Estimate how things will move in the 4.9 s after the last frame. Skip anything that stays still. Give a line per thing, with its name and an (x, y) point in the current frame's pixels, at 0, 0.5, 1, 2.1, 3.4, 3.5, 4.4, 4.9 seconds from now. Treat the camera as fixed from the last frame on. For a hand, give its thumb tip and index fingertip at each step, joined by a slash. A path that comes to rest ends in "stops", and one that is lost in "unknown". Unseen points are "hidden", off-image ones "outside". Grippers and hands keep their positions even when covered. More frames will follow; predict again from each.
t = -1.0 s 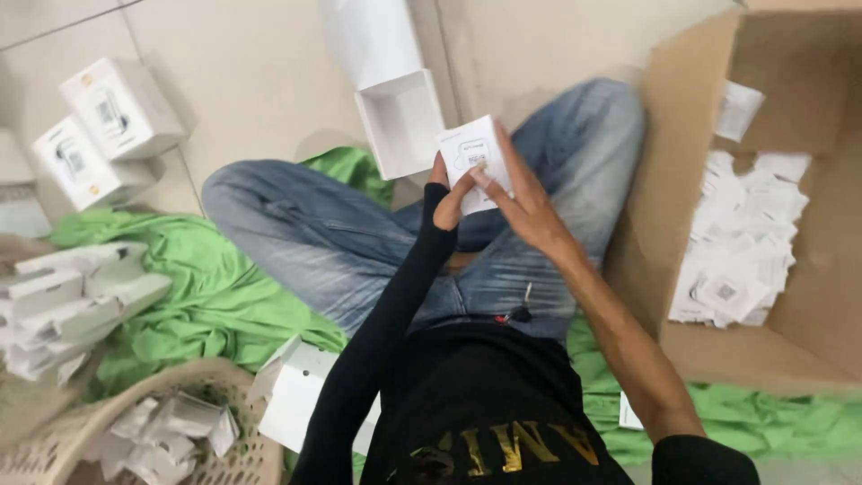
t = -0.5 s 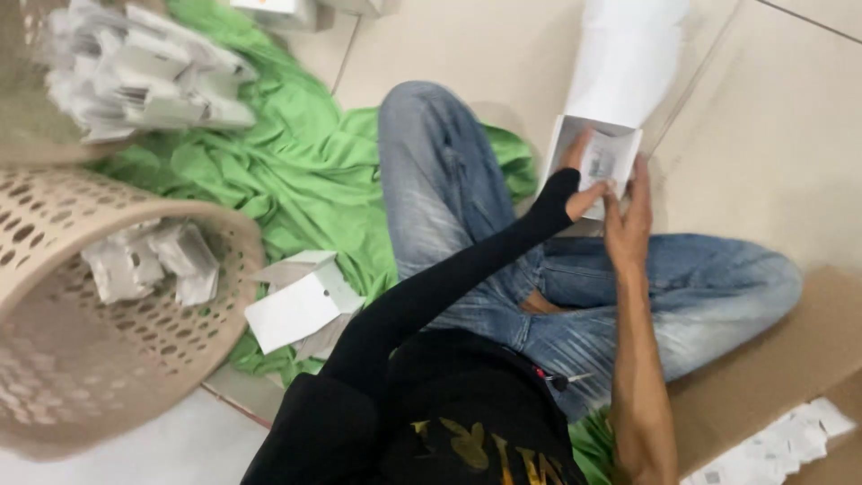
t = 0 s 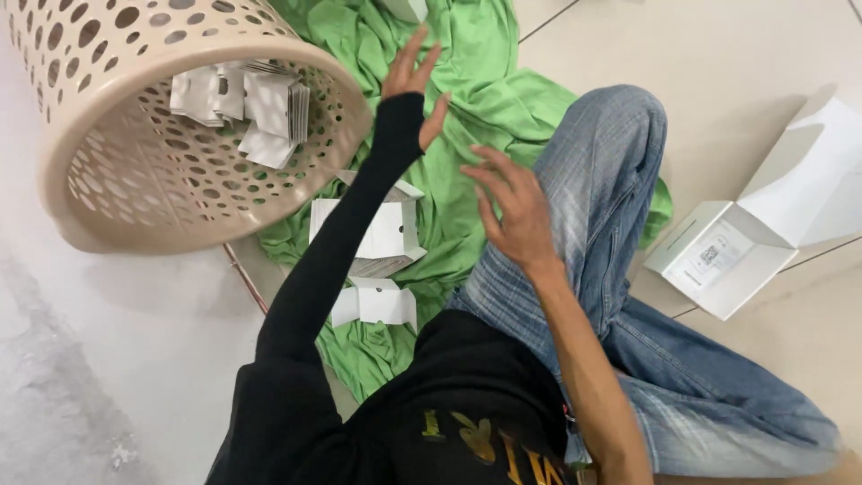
folded white cardboard holder insert: hidden hidden (536, 188) (732, 279) (712, 274) stops
white cardboard cover insert with hole: hidden hidden hidden hidden (378, 239) (384, 236) (849, 297) (834, 280)
left hand: (442, 97)/(439, 44) (403, 25)/outside (533, 139)/(519, 122) (749, 260)/(757, 245) (399, 215)/(425, 189) (403, 210)/(426, 174) (718, 264)/(772, 210) (708, 261)/(754, 209)
right hand: (479, 194)/(467, 170) (466, 199)/(461, 186) (623, 199)/(643, 166) (763, 282)/(794, 276) (407, 272)/(421, 230) (418, 268)/(430, 223) (770, 321)/(853, 279) (762, 308)/(840, 270)

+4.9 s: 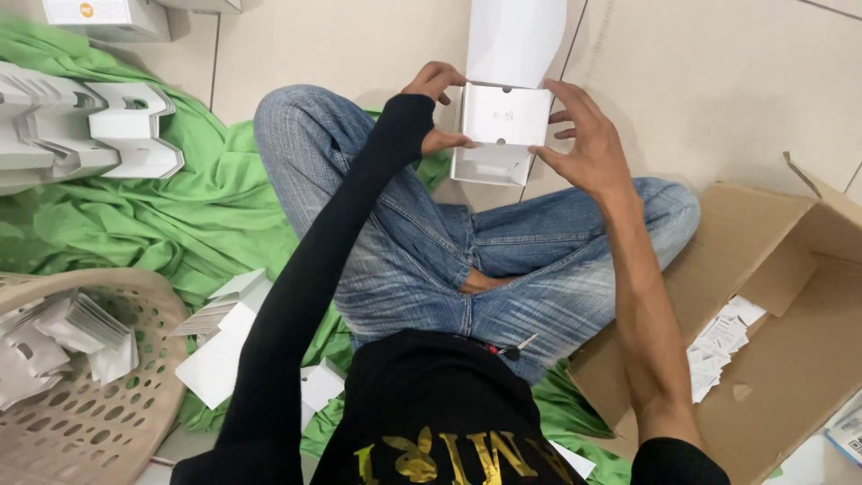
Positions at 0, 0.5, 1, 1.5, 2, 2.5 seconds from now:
white cardboard cover insert with hole: (506, 116) (483, 128) (486, 125) (502, 140) (502, 140) hidden
left hand: (471, 148)/(463, 81) (472, 147)/(461, 87) (473, 152)/(465, 92) (499, 53)/(459, 11) (460, 142)/(479, 73) (470, 139)/(477, 79)
right hand: (530, 153)/(544, 82) (518, 157)/(527, 88) (519, 156)/(528, 87) (537, 59)/(563, 31) (528, 139)/(537, 93) (521, 150)/(535, 100)

